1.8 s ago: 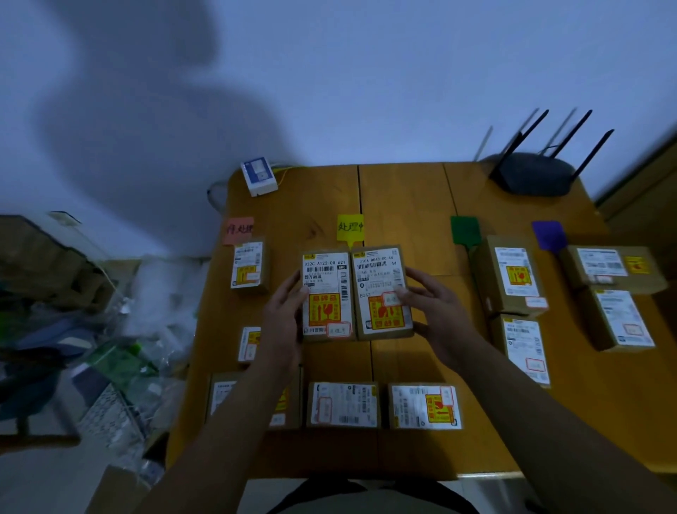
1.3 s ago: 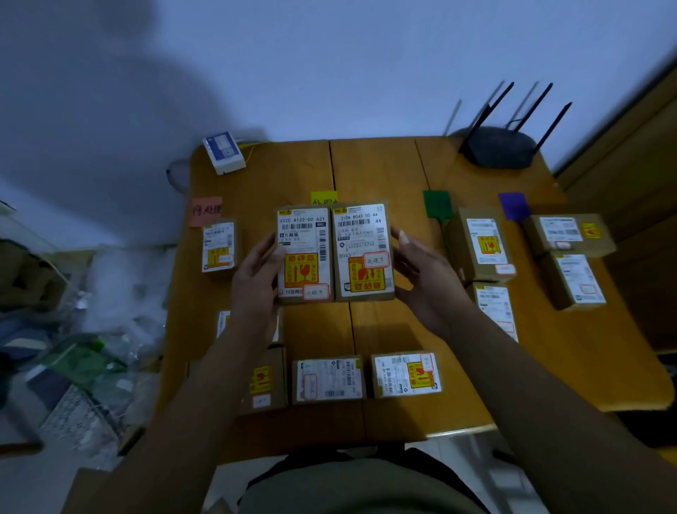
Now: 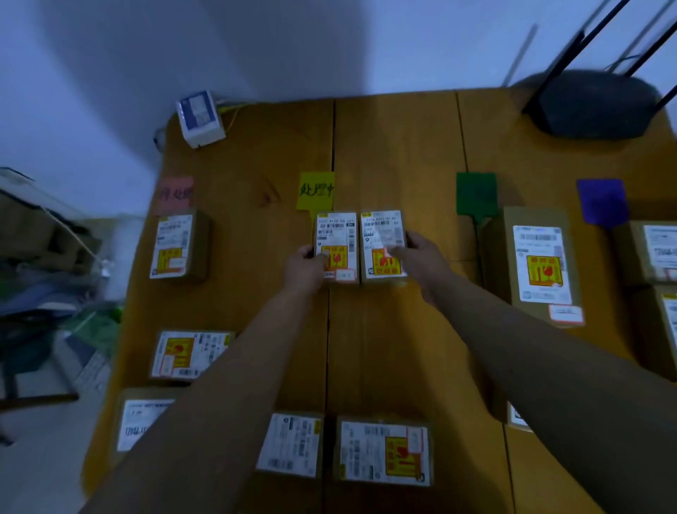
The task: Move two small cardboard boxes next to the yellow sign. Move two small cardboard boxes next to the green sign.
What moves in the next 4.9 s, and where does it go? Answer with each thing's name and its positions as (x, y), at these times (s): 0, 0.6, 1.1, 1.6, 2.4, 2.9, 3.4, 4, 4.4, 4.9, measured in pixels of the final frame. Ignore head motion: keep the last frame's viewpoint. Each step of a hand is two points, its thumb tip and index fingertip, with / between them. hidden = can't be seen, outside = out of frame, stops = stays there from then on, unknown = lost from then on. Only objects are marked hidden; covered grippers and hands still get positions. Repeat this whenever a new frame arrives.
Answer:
small cardboard box with white label and yellow sticker: (384, 453) (384, 453) (384, 453) (417, 476) (402, 440) (623, 453) (664, 408) (602, 385) stops
left hand: (324, 252)/(315, 246) (342, 324)/(340, 301) (380, 462)/(378, 413) (380, 501)/(403, 434) (339, 477)/(344, 415) (587, 452)/(574, 399) (660, 429)/(655, 406) (539, 392)/(513, 377) (514, 381)/(480, 363) (292, 434)/(288, 406)
right hand: (389, 247)/(390, 235) (375, 312)/(382, 286) (388, 435)/(390, 408) (442, 477)/(449, 417) outside/(435, 445) outside/(651, 462) outside/(667, 411) (631, 400)/(612, 387) (630, 390)/(640, 358) (315, 464)/(322, 408)

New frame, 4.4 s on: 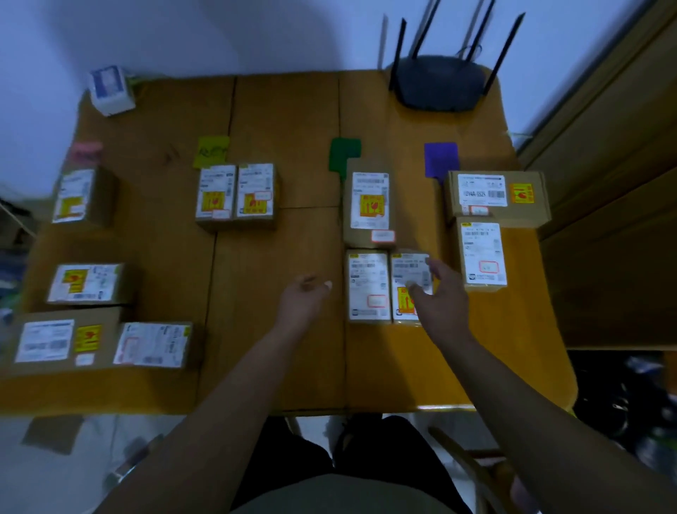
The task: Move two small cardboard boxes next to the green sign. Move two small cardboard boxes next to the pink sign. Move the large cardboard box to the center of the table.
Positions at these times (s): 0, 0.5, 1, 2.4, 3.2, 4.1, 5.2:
small cardboard box with white label: (154, 344) (154, 344) (150, 342) (88, 264) (106, 214) (109, 191) (109, 191)
small cardboard box with white label and yellow sticker: (87, 284) (87, 284) (87, 284) (87, 284) (87, 284) (87, 284) outside
left hand: (329, 280)/(316, 274) (148, 322)/(151, 305) (132, 365)/(140, 313) (61, 284)/(63, 267) (44, 244)/(54, 231) (48, 257)/(58, 250) outside
right hand: (407, 281)/(422, 261) (164, 341)/(181, 308) (162, 340)/(208, 307) (112, 266)/(132, 242) (111, 223)/(138, 212) (109, 222)/(142, 215) outside/(3, 149)

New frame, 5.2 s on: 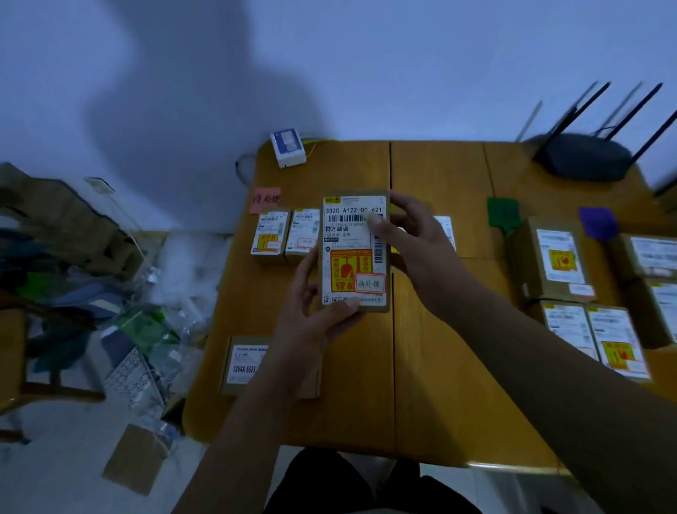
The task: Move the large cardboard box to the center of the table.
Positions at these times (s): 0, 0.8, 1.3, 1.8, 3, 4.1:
small cardboard box with white label and yellow sticker: (354, 251) (278, 286) (262, 288) stops
large flat cardboard box with 12V4A label: (264, 367) (264, 367) (264, 367) (264, 367) (462, 275) (424, 296)
left hand: (359, 304)/(327, 252) (265, 300)/(258, 280) (251, 298)/(252, 287) (233, 326)/(227, 322) (381, 273)/(364, 251) (386, 300)/(373, 287)
right hand: (370, 218)/(378, 197) (291, 279)/(300, 263) (268, 285)/(275, 279) (303, 315)/(317, 310) (534, 255)/(533, 242) (465, 287)/(460, 291)

